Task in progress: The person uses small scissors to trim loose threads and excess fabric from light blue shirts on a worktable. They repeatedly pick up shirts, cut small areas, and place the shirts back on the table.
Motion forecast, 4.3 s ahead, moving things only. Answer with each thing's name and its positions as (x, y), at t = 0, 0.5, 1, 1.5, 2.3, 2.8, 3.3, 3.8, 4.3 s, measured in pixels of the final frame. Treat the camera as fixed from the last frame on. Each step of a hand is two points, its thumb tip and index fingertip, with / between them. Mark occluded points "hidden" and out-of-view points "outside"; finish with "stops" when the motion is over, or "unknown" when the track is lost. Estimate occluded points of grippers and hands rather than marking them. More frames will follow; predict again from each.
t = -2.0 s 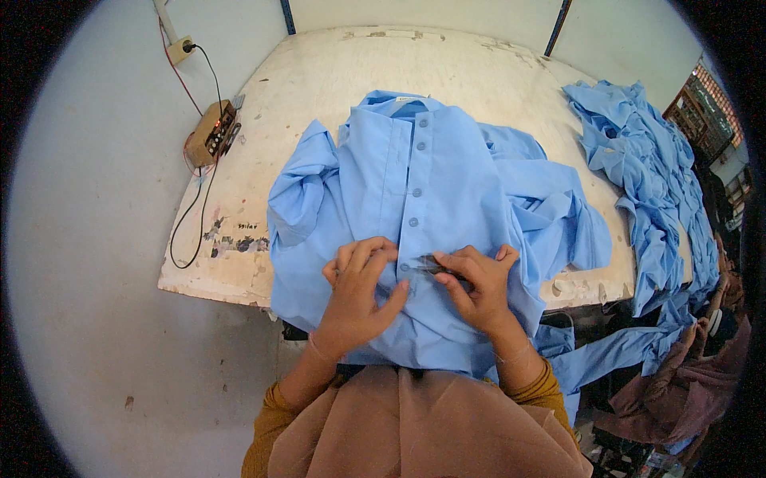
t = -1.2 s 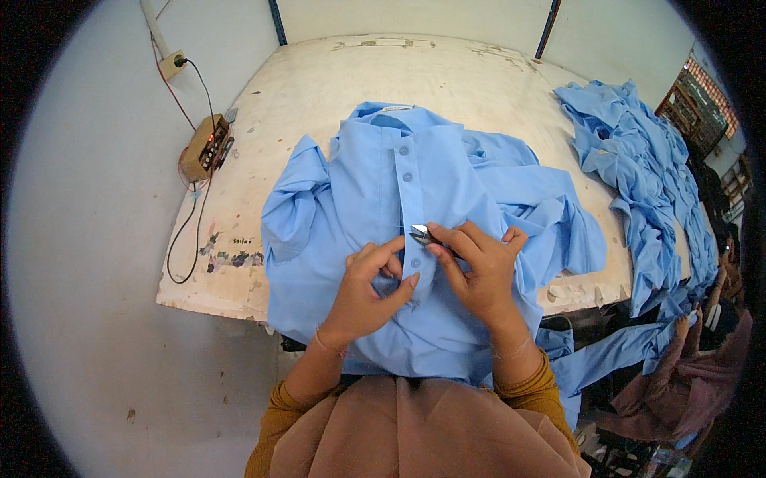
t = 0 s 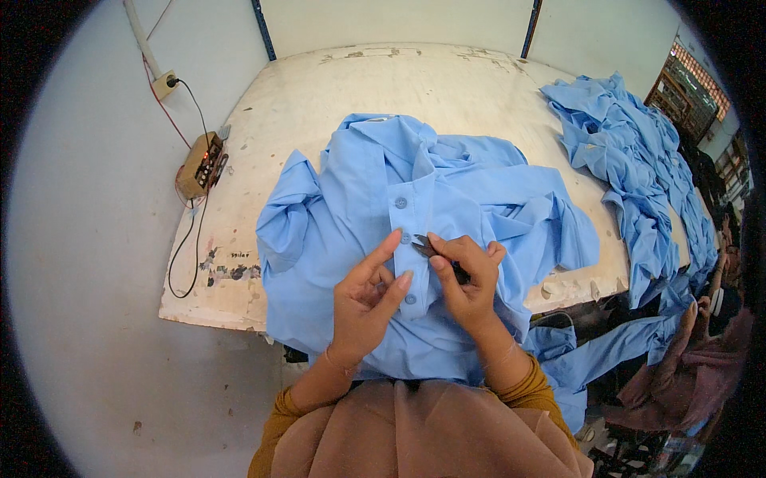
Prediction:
small thread snips: (426, 246) (433, 250) (427, 229) (516, 217) (499, 273) (437, 348) (439, 322) (450, 294) (430, 302)
left hand: (409, 278)/(395, 232) (416, 292)/(401, 242) (417, 298)/(407, 248) (398, 248)/(375, 236) (346, 296)/(359, 294) (396, 307)/(411, 301) (402, 314)/(407, 315) (407, 316)/(410, 318) (409, 317)/(413, 313)
right hand: (429, 260)/(428, 239) (435, 264)/(438, 240) (437, 245)/(438, 220) (484, 218)/(496, 217) (483, 268)/(477, 244) (433, 345)/(406, 328) (432, 317)/(424, 296) (438, 309)/(445, 278) (434, 312)/(430, 298)

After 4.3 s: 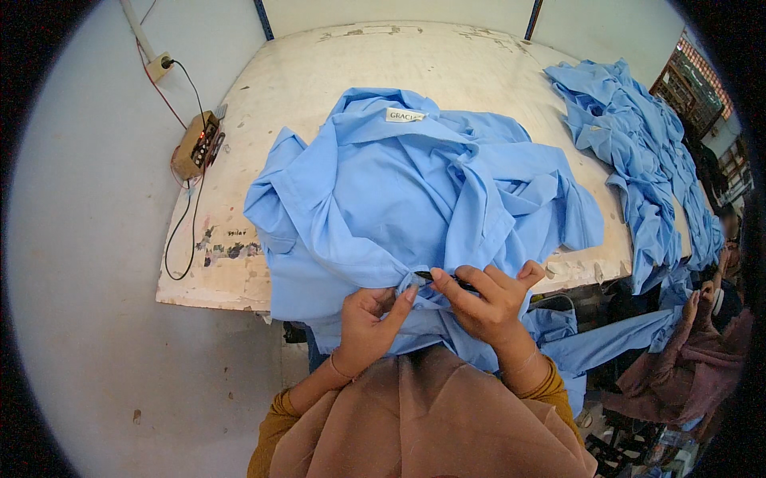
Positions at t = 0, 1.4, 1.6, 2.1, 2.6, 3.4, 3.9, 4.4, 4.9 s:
small thread snips: (433, 278) (443, 309) (422, 308) (466, 301) (459, 316) (434, 285) (505, 263) (513, 229) (499, 230)
left hand: (411, 294)/(415, 290) (398, 303)/(410, 298) (397, 303)/(409, 299) (394, 295)/(409, 299) (398, 284)/(414, 289) (394, 281)/(413, 283) (397, 290)/(412, 284) (372, 294)/(373, 285) (366, 167)/(358, 160)
right hand: (437, 289)/(433, 274) (432, 312)/(418, 285) (422, 297)/(407, 278) (450, 304)/(446, 291) (445, 308)/(423, 293) (437, 295)/(435, 271) (454, 270)/(476, 235) (479, 227)/(494, 216) (477, 213)/(468, 199)

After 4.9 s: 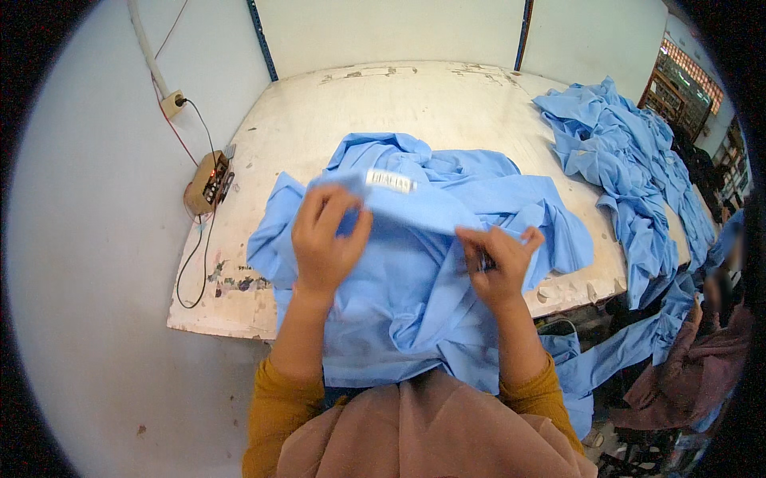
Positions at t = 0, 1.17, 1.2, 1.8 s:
light blue button-placket shirt: (401, 265) (400, 298) (400, 298) (392, 296)
small thread snips: (485, 259) (418, 268) (418, 268) (395, 309)
left hand: (360, 209)/(353, 203) (388, 285)/(343, 260) (388, 284)/(342, 259) (393, 290)/(342, 260)
right hand: (463, 246)/(454, 234) (421, 273)/(433, 275) (421, 272)/(433, 275) (396, 290)/(379, 274)

